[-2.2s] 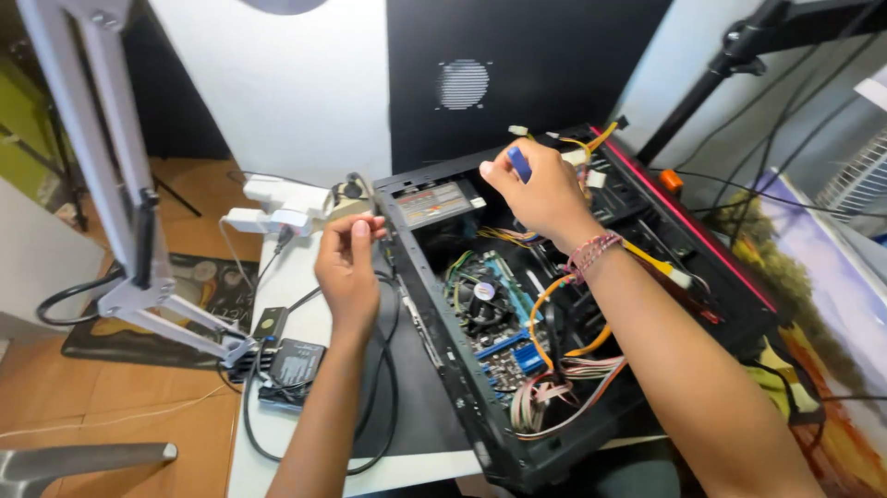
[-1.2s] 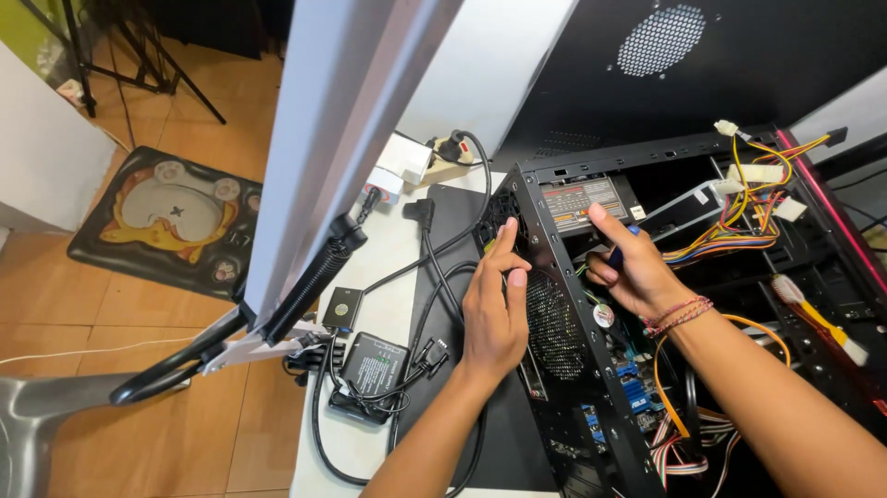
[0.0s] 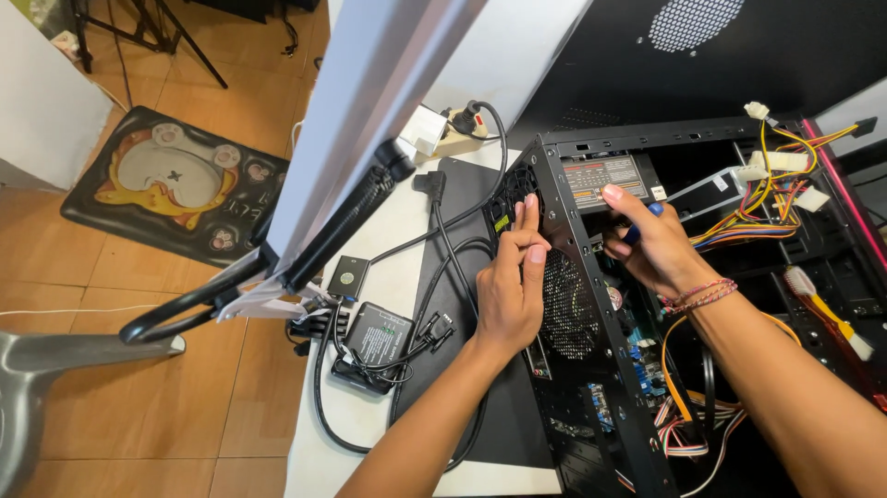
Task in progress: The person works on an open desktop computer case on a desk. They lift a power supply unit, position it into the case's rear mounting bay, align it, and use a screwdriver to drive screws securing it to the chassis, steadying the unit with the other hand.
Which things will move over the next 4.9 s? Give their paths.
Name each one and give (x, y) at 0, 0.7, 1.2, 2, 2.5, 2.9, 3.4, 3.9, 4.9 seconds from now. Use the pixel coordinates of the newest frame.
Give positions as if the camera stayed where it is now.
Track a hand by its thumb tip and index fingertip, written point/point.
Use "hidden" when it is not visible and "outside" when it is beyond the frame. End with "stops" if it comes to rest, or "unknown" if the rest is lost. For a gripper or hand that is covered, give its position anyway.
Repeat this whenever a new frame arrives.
blue-handled screwdriver: (639, 227) (641, 228) (643, 224) (650, 221) (652, 221) (653, 222) (655, 221) stops
left hand: (538, 244)/(541, 241) (502, 200)/(496, 179) (526, 169)/(517, 157) (525, 164)/(523, 153) (529, 167)/(524, 154) stops

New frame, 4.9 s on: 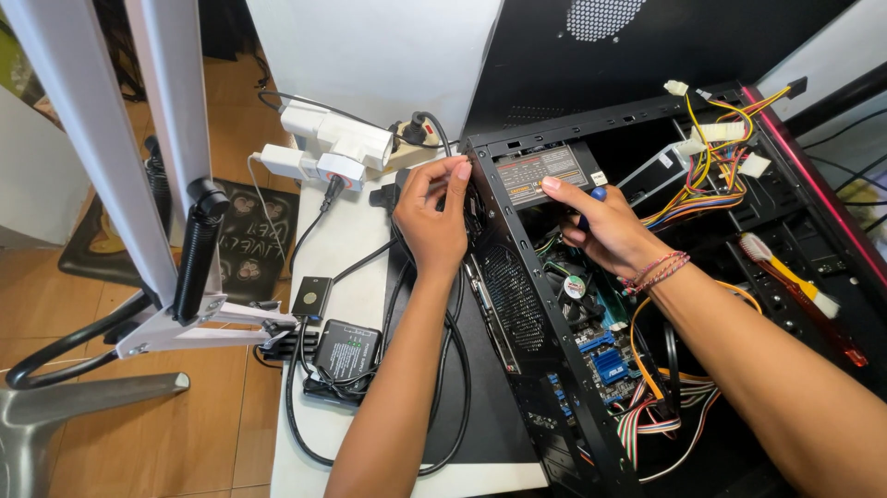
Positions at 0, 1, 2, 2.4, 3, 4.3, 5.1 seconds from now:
left hand: (464, 166)/(461, 162) (463, 164)/(453, 148) (464, 166)/(434, 142) stops

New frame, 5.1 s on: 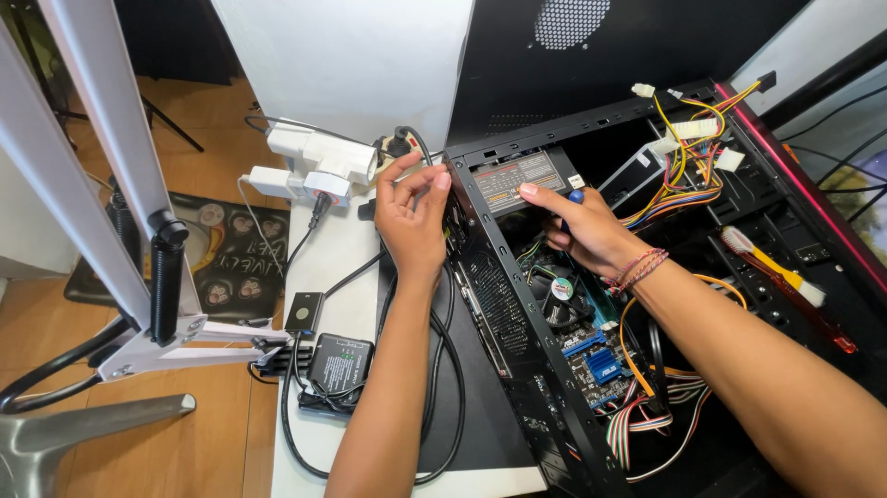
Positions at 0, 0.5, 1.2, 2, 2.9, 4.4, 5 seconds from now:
blue-handled screwdriver: (572, 202) (572, 202) (567, 204) (590, 204) (460, 229) (447, 259) (430, 248)
left hand: (444, 180)/(416, 155) (468, 218)/(450, 198) (462, 229)/(439, 204) (433, 241)/(422, 227) (444, 228)/(440, 204) (426, 245)/(446, 240) (408, 231)/(425, 232)
right hand: (527, 191)/(535, 207) (524, 193)/(532, 208) (522, 193)/(525, 208) (591, 191)/(597, 186) (509, 250)/(507, 220) (530, 190)/(519, 180) (526, 193)/(515, 185)

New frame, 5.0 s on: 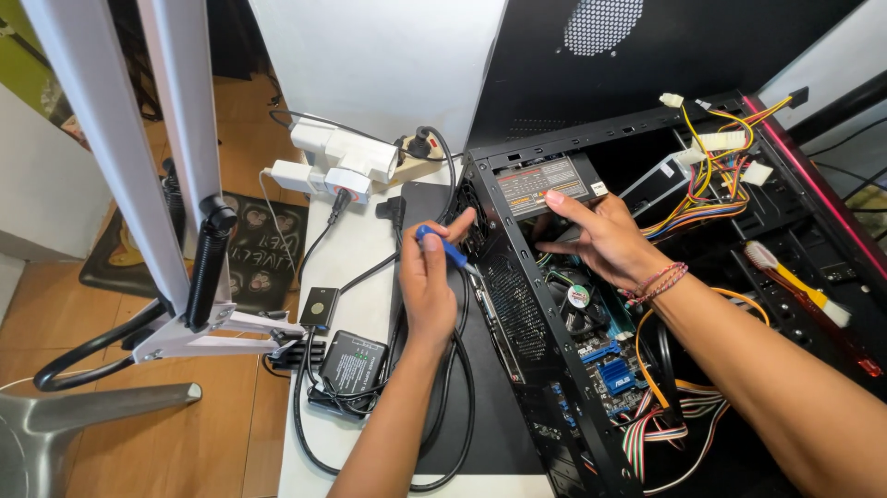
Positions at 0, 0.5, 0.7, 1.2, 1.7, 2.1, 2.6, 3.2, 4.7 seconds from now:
blue-handled screwdriver: (450, 252) (442, 238) stops
left hand: (429, 234)/(446, 236) (435, 238)/(421, 230) (432, 236)/(419, 229) (434, 238)/(422, 228) (438, 239)/(421, 215) (438, 240)/(428, 216) (435, 243)/(415, 207) (424, 239)/(415, 227) (428, 242)/(421, 225)

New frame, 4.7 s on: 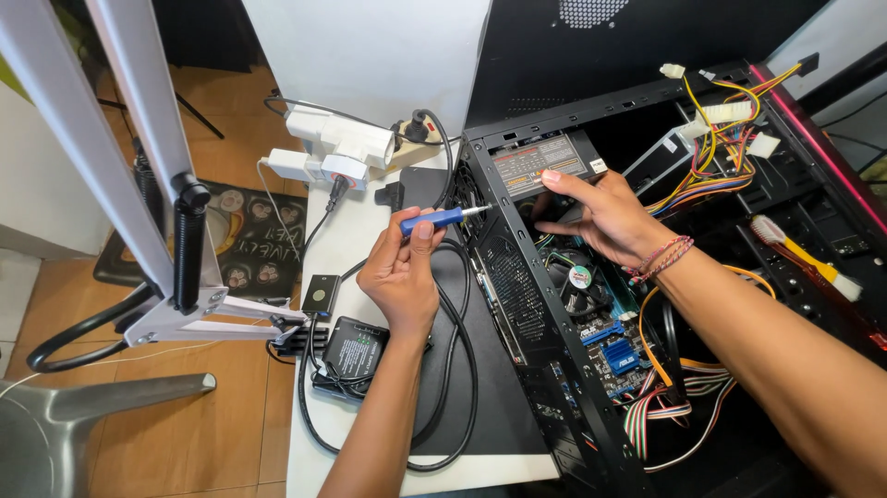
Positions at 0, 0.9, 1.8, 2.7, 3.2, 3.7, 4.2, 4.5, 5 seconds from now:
blue-handled screwdriver: (442, 219) (444, 219) (443, 216) (443, 217) (399, 201) (413, 172) stops
left hand: (425, 223)/(419, 207) (428, 225)/(421, 206) (427, 223)/(414, 205) (428, 224)/(420, 203) (384, 211)/(373, 196) (395, 177)/(388, 164) stops

